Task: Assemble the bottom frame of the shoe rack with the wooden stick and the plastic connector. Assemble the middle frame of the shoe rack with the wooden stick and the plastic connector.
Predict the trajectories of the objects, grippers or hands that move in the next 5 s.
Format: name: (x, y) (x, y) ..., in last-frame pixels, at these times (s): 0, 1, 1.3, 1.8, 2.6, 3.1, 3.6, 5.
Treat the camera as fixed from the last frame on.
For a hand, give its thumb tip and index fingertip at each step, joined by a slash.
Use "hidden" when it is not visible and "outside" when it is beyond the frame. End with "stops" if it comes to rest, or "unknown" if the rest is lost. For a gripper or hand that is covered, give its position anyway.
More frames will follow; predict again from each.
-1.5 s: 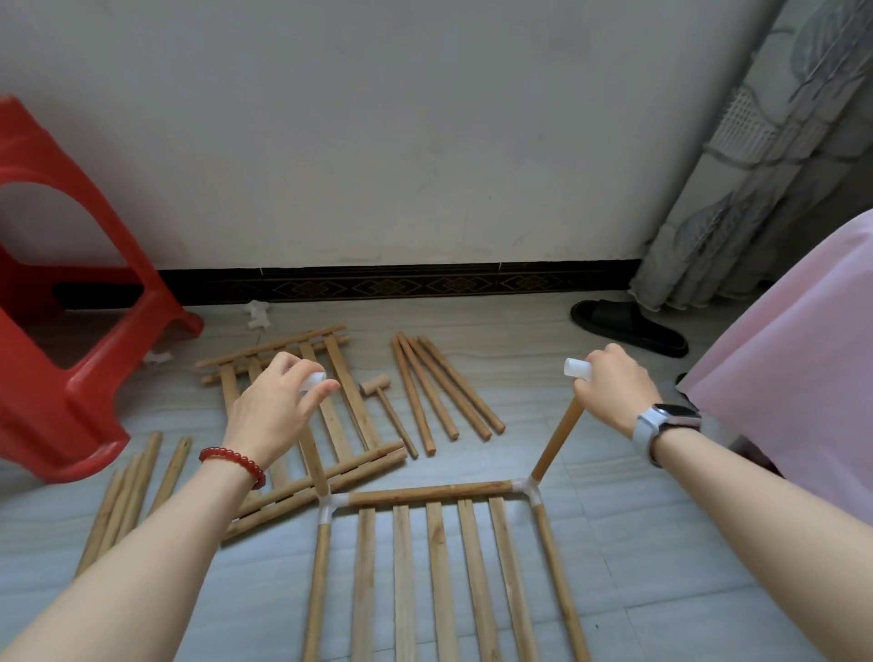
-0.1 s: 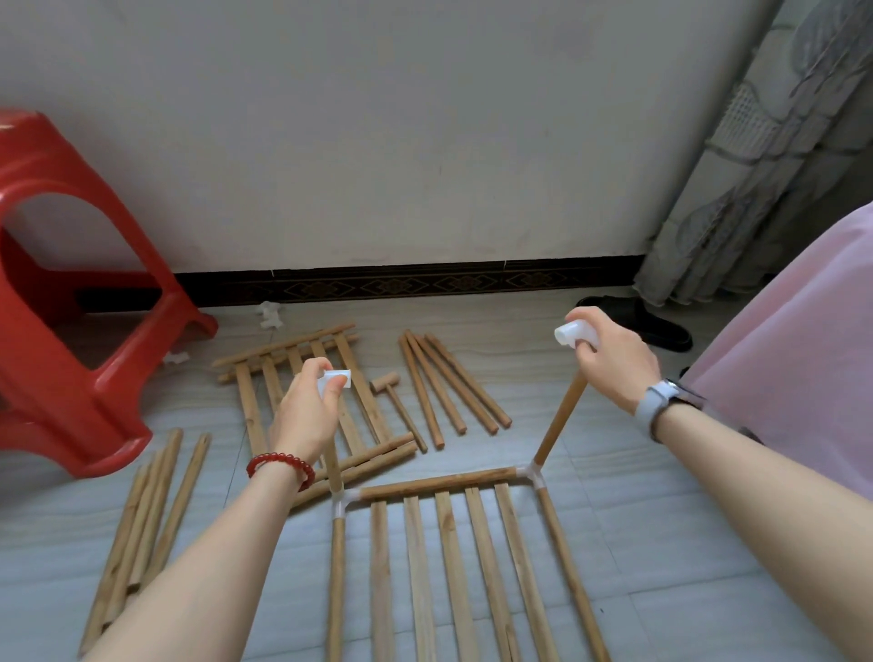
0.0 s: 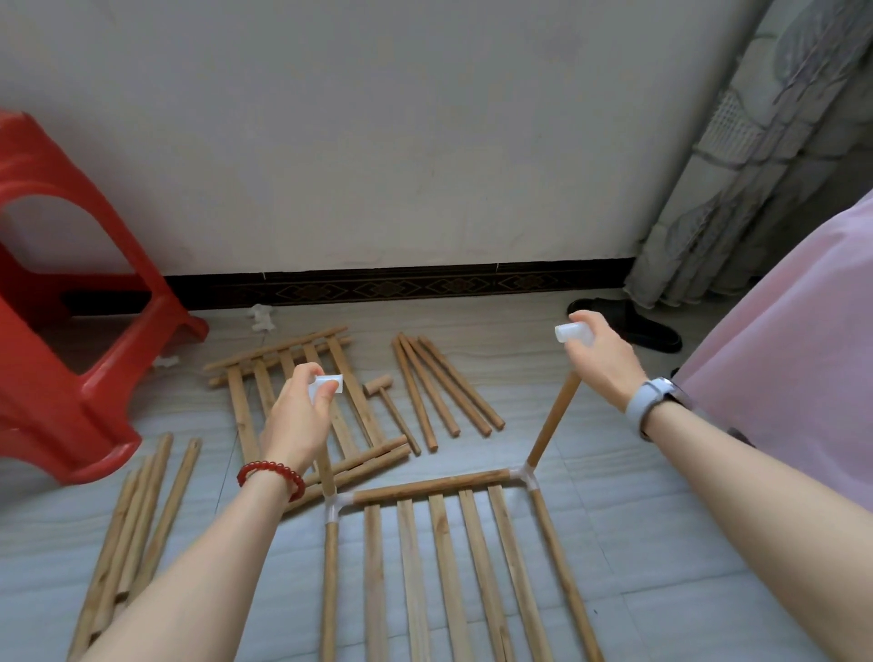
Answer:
slatted wooden shelf panel: (300, 404) (300, 404) (300, 404) (300, 404) (300, 404) (297, 405) (275, 361) outside
white plastic corner connector: (325, 385) (324, 387) (323, 386) (327, 385) (303, 394) stops
white plastic corner connector: (574, 333) (584, 362) (574, 370) (568, 363) (581, 366) stops
left hand: (325, 376)/(321, 370) (326, 378)/(319, 369) (326, 378)/(319, 369) (324, 391)/(320, 388) (247, 400)/(246, 377) (285, 482)/(284, 477) (245, 383)/(250, 380) unknown
right hand: (573, 338)/(565, 315) (579, 375)/(585, 340) (562, 370)/(566, 337) (567, 360)/(573, 364) (461, 411)/(441, 380) (387, 452)/(371, 434) (372, 381)/(364, 350) outside

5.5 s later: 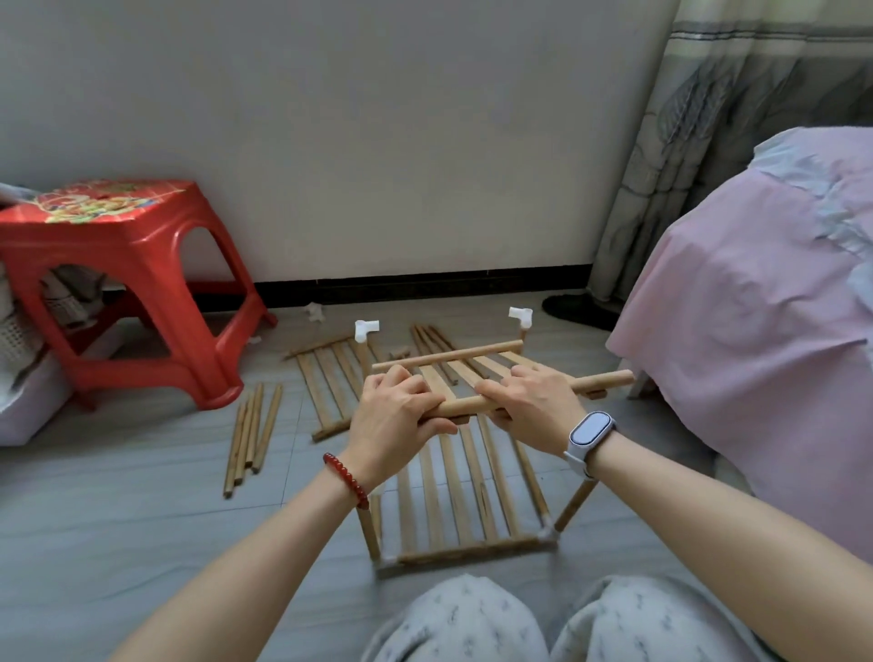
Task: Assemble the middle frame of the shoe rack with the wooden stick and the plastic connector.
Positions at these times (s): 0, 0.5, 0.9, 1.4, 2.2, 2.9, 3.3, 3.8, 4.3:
slatted wooden shelf panel: (471, 375) (466, 371) (458, 379) (459, 391) (440, 395) (452, 441) (474, 442) (467, 446) (469, 451)
left hand: (457, 419)/(445, 404) (380, 451)/(374, 444) (349, 446)/(360, 459) (346, 452)/(358, 460) (350, 449)/(357, 457) (445, 466)/(434, 458) (481, 458)/(474, 441) (560, 449)/(554, 455) (566, 465)/(556, 463)
right hand: (485, 399)/(475, 387) (491, 430)/(488, 422) (494, 448)/(487, 443) (486, 449)/(479, 441) (477, 447)/(465, 446) (536, 426)/(527, 411) (572, 429)/(571, 435) (579, 420)/(579, 430) (564, 425)/(564, 437)

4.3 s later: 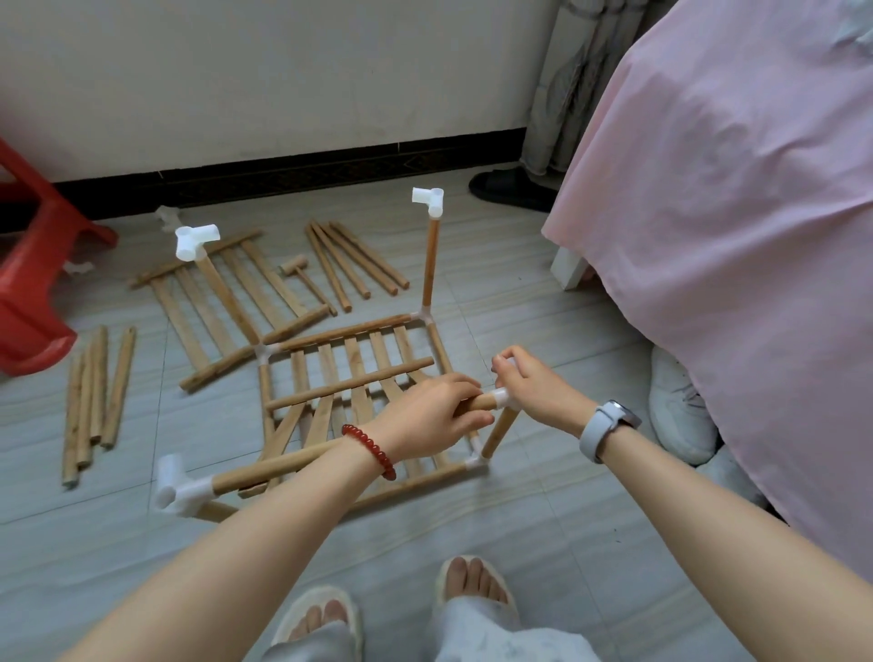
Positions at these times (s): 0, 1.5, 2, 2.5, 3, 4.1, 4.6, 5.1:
slatted wooden shelf panel: (362, 412) (350, 375) (346, 347) (372, 317) (366, 303) (376, 318) (375, 317) (383, 309)
wooden rack frame with upright posts: (366, 412) (354, 421) (353, 434) (372, 418) (368, 420) (368, 420) (368, 420) (381, 418)
white plastic corner connector: (194, 240) (194, 240) (194, 240) (194, 240) (194, 240) (227, 478) (226, 488) (613, 354)
left hand: (493, 412)/(482, 407) (287, 369)/(288, 348) (242, 276)/(208, 259) (226, 311)/(233, 325) (215, 329)/(236, 324) (222, 439)/(232, 425) (202, 424)/(235, 421) (238, 411)/(259, 428)
right hand: (491, 355)/(491, 369) (445, 359)/(446, 360) (420, 299)/(416, 277) (347, 288)/(334, 271) (260, 393)/(270, 377) (265, 405)/(272, 386) (265, 407)/(269, 387) (328, 418)/(315, 402)

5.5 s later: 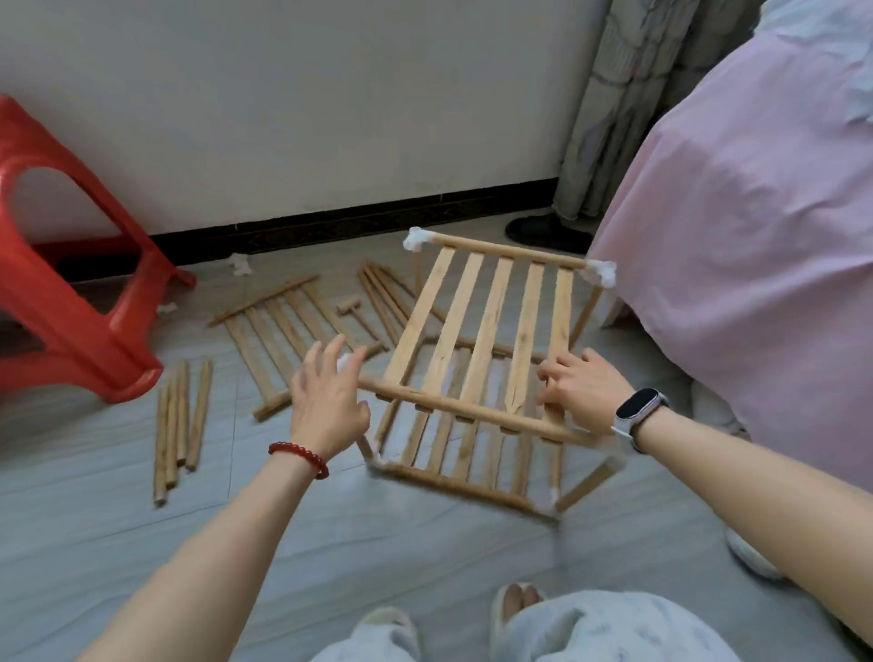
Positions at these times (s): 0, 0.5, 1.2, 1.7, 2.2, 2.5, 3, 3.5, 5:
slatted wooden shelf panel: (488, 328) (487, 338) (489, 332) (491, 332) (486, 334) (489, 337) (432, 366) (417, 375) (260, 417)
wooden rack frame with upright posts: (471, 423) (482, 419) (482, 419) (482, 419) (482, 419) (481, 416) (445, 453) (427, 449) (309, 475)
white plastic corner connector: (617, 450) (617, 450) (617, 450) (617, 450) (617, 450) (614, 451) (608, 451) (579, 461) hidden
white plastic corner connector: (345, 363) (405, 452) (403, 442) (405, 447) (404, 447) (404, 444) (301, 504) (284, 513) hidden
left hand: (357, 394)/(360, 341) (406, 451)/(394, 436) (392, 428)/(382, 429) (404, 441)/(395, 441) (418, 453)/(417, 414) (389, 400)/(391, 406) (310, 453)/(320, 456) (282, 449)/(298, 456) (430, 329)/(430, 315)
right hand: (556, 395)/(534, 400) (438, 450)/(429, 421) (438, 444)/(421, 430) (438, 441)/(420, 430) (480, 436)/(470, 412) (639, 368)/(633, 355) (590, 424)/(564, 414) (565, 425)/(540, 422) (470, 331)/(462, 326)

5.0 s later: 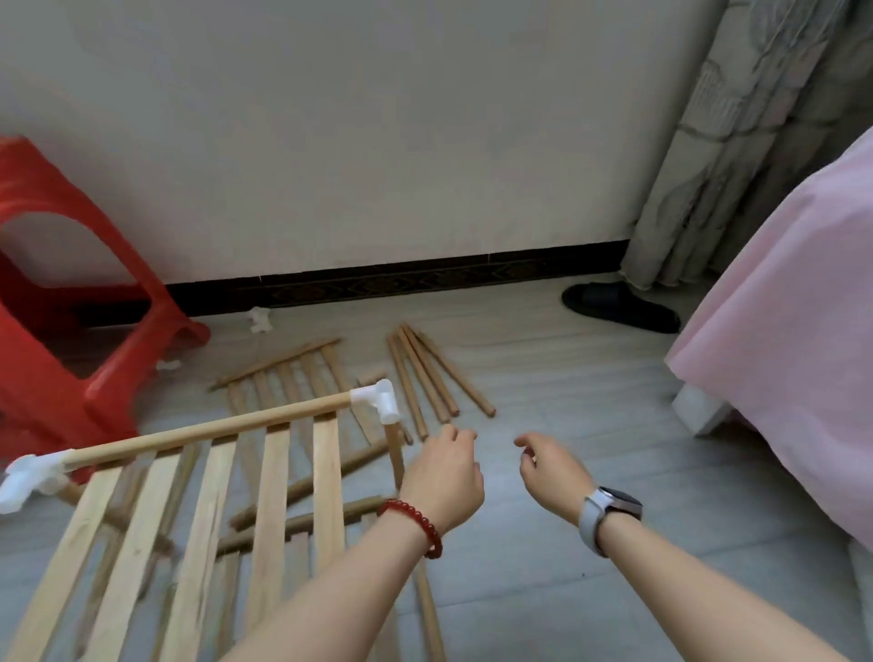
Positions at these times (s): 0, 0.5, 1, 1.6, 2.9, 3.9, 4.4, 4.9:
slatted wooden shelf panel: (205, 539) (205, 539) (205, 539) (205, 539) (205, 539) (234, 600) (205, 596) (149, 609)
wooden rack frame with upright posts: (300, 601) (300, 601) (300, 601) (300, 601) (300, 601) (300, 601) outside outside
round wooden stick: (406, 388) (406, 388) (419, 390) (485, 381) (155, 661) (173, 650) (178, 638) outside
round wooden stick: (453, 371) (453, 371) (471, 380) (530, 384) (501, 638) (431, 610) outside outside
left hand: (471, 452)/(472, 427) (450, 430)/(449, 400) (439, 439)/(430, 419) (482, 416)/(482, 424) (320, 606)/(301, 515) (356, 588)/(333, 513) (351, 653)/(342, 536) outside/(266, 590)
right hand: (526, 449)/(514, 437) (494, 427)/(481, 398) (497, 423)/(493, 412) (539, 448)/(535, 443) (471, 565)/(477, 588) (413, 548)/(415, 566) (381, 652)/outside outside

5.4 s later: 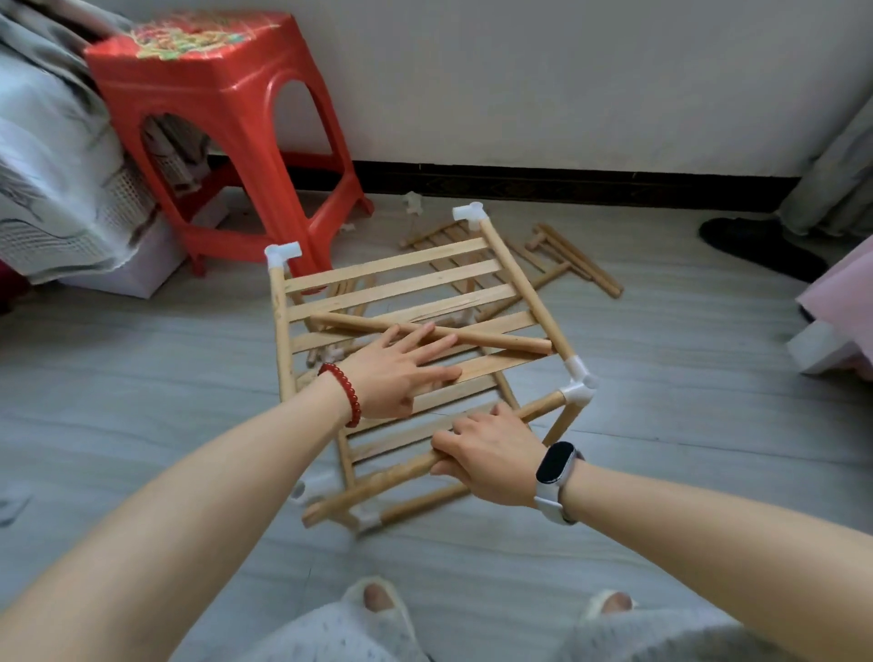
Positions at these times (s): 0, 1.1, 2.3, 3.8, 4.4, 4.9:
slatted wooden shelf panel: (416, 328) (415, 345) stops
wooden rack frame with upright posts: (416, 410) (422, 438) stops
white plastic corner connector: (311, 489) (315, 457) (338, 494) (333, 482) (325, 474) (340, 482)
round wooden stick: (430, 333) (480, 311) stops
round wooden stick: (434, 460) (452, 461) (486, 466) (477, 448) stops
left hand: (409, 394)/(464, 364) (325, 418)/(323, 401) (322, 461)/(357, 475) (345, 457)/(362, 461) (365, 440)/(358, 457) (341, 421)/(357, 433)
right hand: (425, 456)/(438, 444) (381, 473)/(405, 469) (347, 500)/(358, 451) (363, 495)/(383, 480) (366, 498)/(386, 468) (366, 504)/(393, 487)

